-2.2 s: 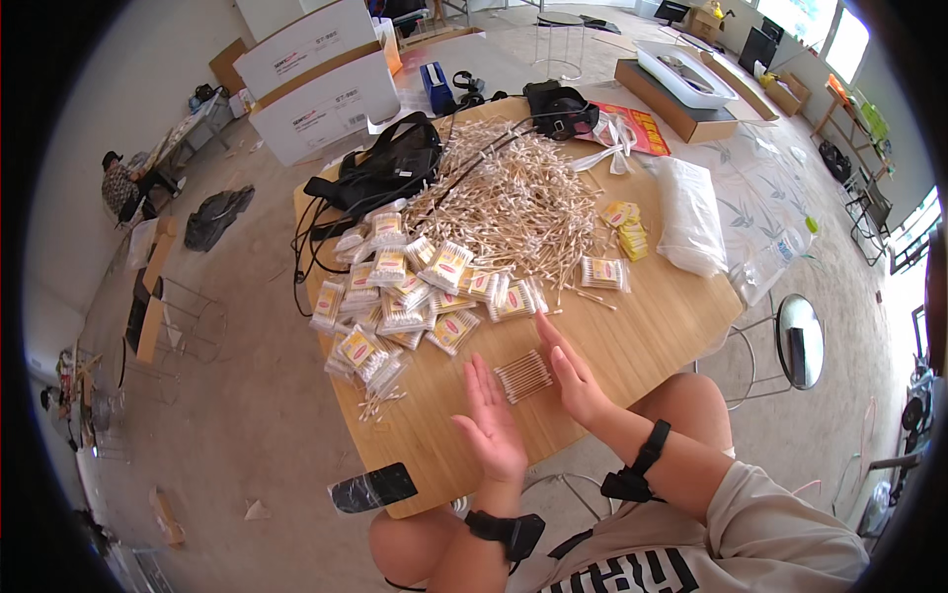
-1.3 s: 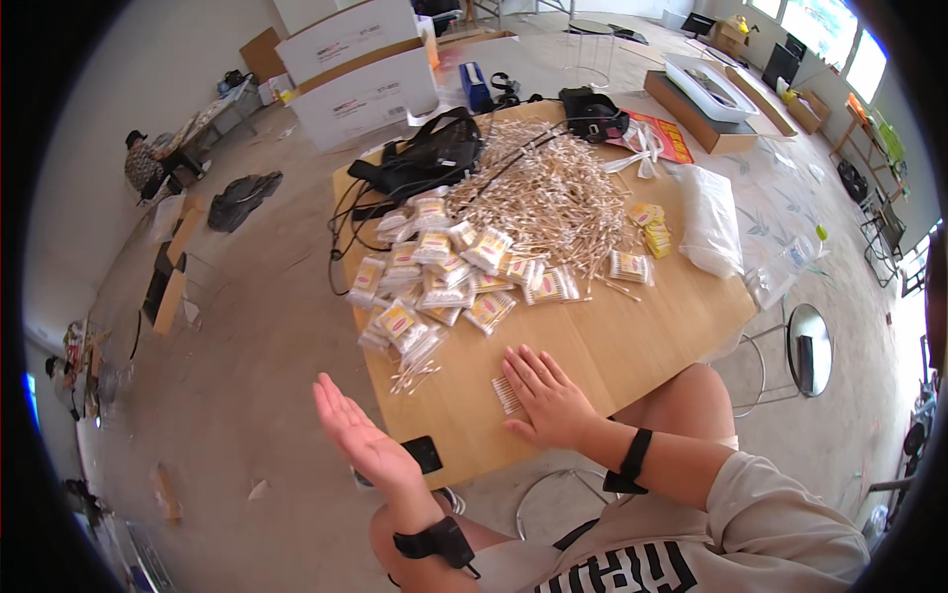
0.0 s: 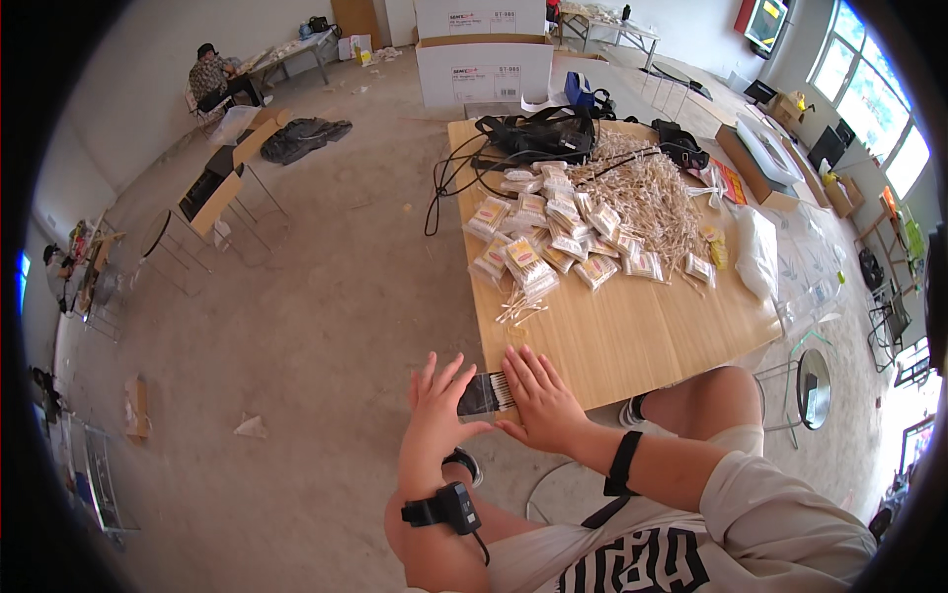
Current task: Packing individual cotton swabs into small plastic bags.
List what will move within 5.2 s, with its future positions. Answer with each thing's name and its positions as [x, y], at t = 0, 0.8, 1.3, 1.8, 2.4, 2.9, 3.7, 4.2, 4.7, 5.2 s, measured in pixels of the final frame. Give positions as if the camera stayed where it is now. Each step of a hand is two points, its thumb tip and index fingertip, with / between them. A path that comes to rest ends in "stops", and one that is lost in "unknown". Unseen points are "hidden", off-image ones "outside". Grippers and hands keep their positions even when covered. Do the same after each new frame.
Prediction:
bunch of wooden cotton swabs: [504, 390] [499, 393] [495, 391] [483, 394] [485, 393] [468, 395] stops
left hand: [489, 426]/[474, 374] [489, 418]/[480, 373] [488, 417]/[479, 375] [492, 413]/[480, 373] [416, 367]/[437, 365] [419, 367]/[444, 366] [429, 372]/[417, 366] [353, 389]/[330, 381] [577, 202]/[576, 186] [612, 233]/[621, 227]
right hand: [498, 422]/[511, 361] [499, 427]/[505, 363] [484, 422]/[498, 352] [475, 428]/[490, 359] [524, 374]/[509, 346] [510, 374]/[493, 347] [677, 343]/[657, 344] [708, 371]/[689, 377] [670, 395]/[649, 404] [657, 381]/[633, 391]

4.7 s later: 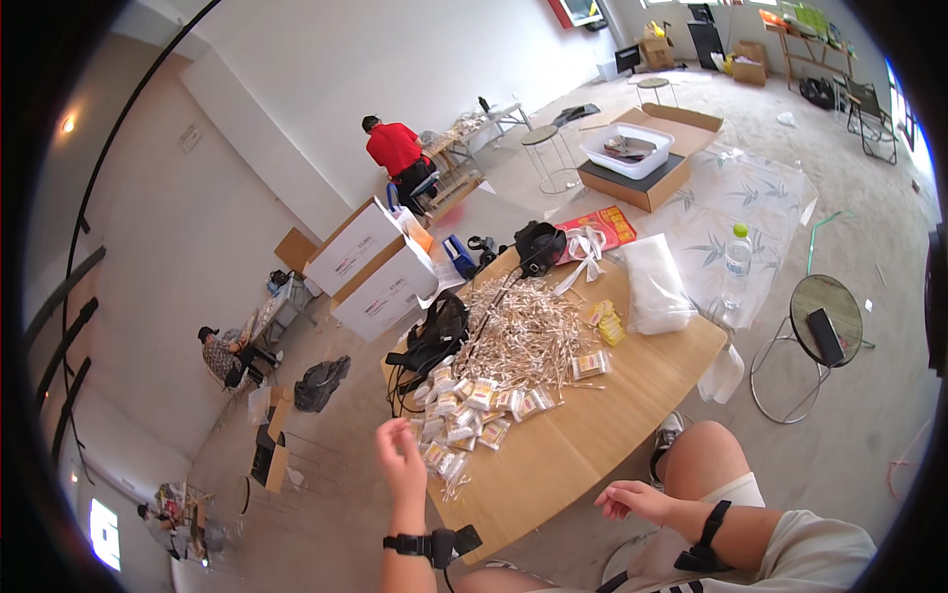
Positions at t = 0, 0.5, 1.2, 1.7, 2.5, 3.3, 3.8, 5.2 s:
bunch of wooden cotton swabs: hidden hidden [480, 374] [502, 462] [510, 478] [510, 478] [513, 481] [526, 497]
left hand: [410, 433]/[405, 421] [511, 383]/[516, 373] [489, 366]/[486, 365] [509, 455]/[510, 456] [512, 504]/[502, 488] [510, 503]/[500, 490] [517, 490]/[491, 477] [514, 477]/[509, 474]
right hand: [611, 488]/[598, 502] [579, 490]/[564, 506] [580, 492]/[565, 507] [589, 488]/[576, 503] [567, 513]/[562, 525] stops

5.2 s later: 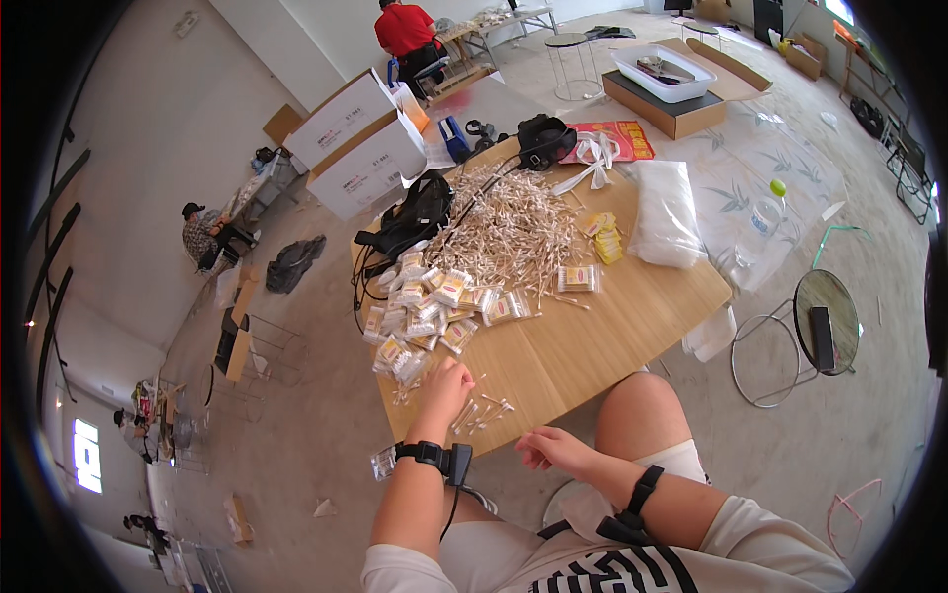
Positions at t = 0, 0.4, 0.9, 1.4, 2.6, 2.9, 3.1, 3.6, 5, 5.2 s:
left hand: [474, 386]/[469, 382] [483, 398]/[477, 394] [447, 410]/[443, 409] [468, 429]/[465, 418] [475, 410]/[464, 409] [473, 412]/[463, 409] [469, 413]/[460, 406] [466, 417]/[451, 390] [492, 433]/[484, 417] [490, 430]/[481, 418]

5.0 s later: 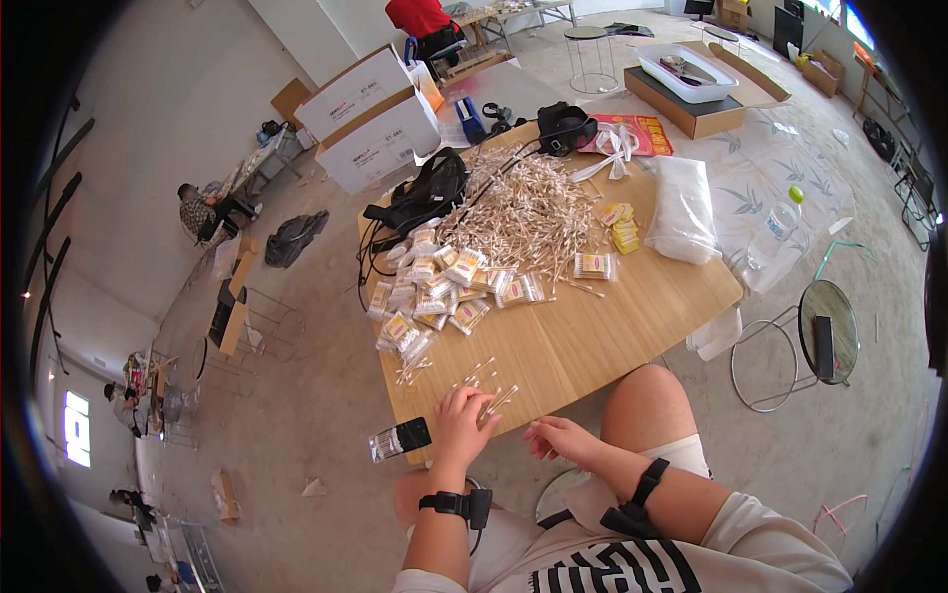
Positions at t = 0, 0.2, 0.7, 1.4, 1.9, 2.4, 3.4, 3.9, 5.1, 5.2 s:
bunch of wooden cotton swabs: [487, 387] [488, 387] [489, 382] [484, 375] [480, 370] [482, 373] [482, 373] [482, 373] [470, 401] [473, 403]
left hand: [496, 418]/[489, 402] [494, 415]/[486, 402] [487, 403]/[482, 399] [475, 390]/[469, 389] [466, 379]/[458, 373] [495, 284]/[489, 269] [490, 255]/[485, 255] [452, 376]/[452, 369] [414, 397]/[414, 385] [413, 397]/[414, 385]
right hand: [534, 425]/[524, 439] [533, 424]/[525, 439] [532, 424]/[523, 439] [532, 425]/[523, 440] [528, 426]/[520, 441] [524, 429]/[516, 444] [517, 425]/[505, 441] [530, 427]/[522, 441] [486, 411]/[478, 363] [489, 416]/[484, 366]

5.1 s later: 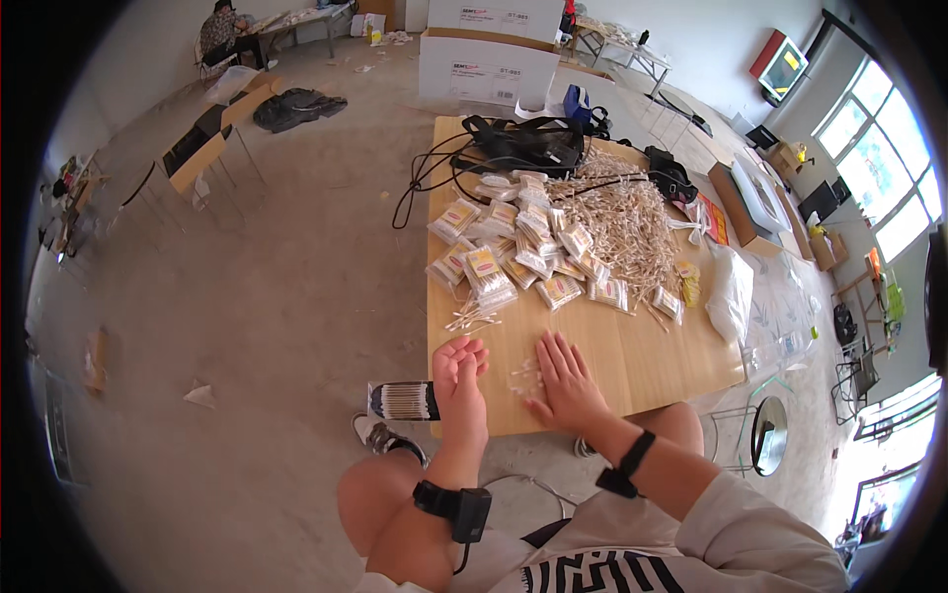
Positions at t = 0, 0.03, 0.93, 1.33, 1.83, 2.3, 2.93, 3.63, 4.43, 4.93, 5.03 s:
bunch of wooden cotton swabs: [529, 381] [530, 384] [524, 386] [540, 373] [540, 373] [528, 393] [531, 401] [526, 402] [533, 396] [522, 403] [524, 406]
left hand: [470, 354]/[467, 338] [470, 353]/[467, 338] [481, 347]/[486, 336] [489, 371]/[500, 346] [495, 371]/[513, 338] [445, 354]/[473, 328] [445, 356]/[479, 333] [454, 356]/[487, 339] [481, 376]/[510, 341] [452, 365]/[484, 331] [455, 364]/[488, 331]
right hand: [525, 396]/[538, 341] [527, 402]/[542, 347] [517, 404]/[542, 345] [599, 339]/[572, 319] [580, 357]/[551, 337] [524, 416]/[530, 366] [515, 436]/[537, 380] [531, 413]/[533, 383] [541, 403]/[547, 365] [503, 431]/[532, 372] [503, 436]/[534, 377]

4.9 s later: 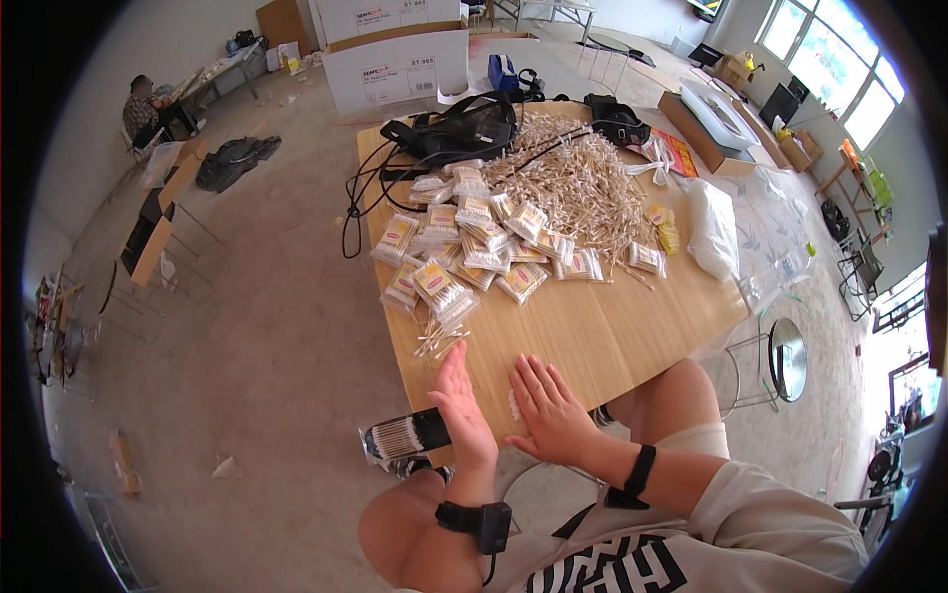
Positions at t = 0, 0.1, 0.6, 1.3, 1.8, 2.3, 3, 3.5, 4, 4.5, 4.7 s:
left hand: [428, 395]/[455, 346] [431, 393]/[459, 345] [434, 393]/[464, 349] [466, 401]/[496, 354] [448, 400]/[476, 355] [448, 396]/[477, 352] [443, 392]/[478, 353] [441, 391]/[477, 353] [437, 393]/[475, 354] [429, 400]/[463, 355] [432, 401]/[468, 355]
right hand: [504, 437]/[518, 371] [506, 443]/[522, 376] [510, 447]/[520, 381] [559, 379]/[534, 344] [536, 393]/[522, 360] [544, 405]/[530, 378] [542, 373]/[544, 366] [543, 367]/[541, 359] [527, 418]/[512, 376] [494, 416]/[498, 357] [510, 410]/[510, 355]

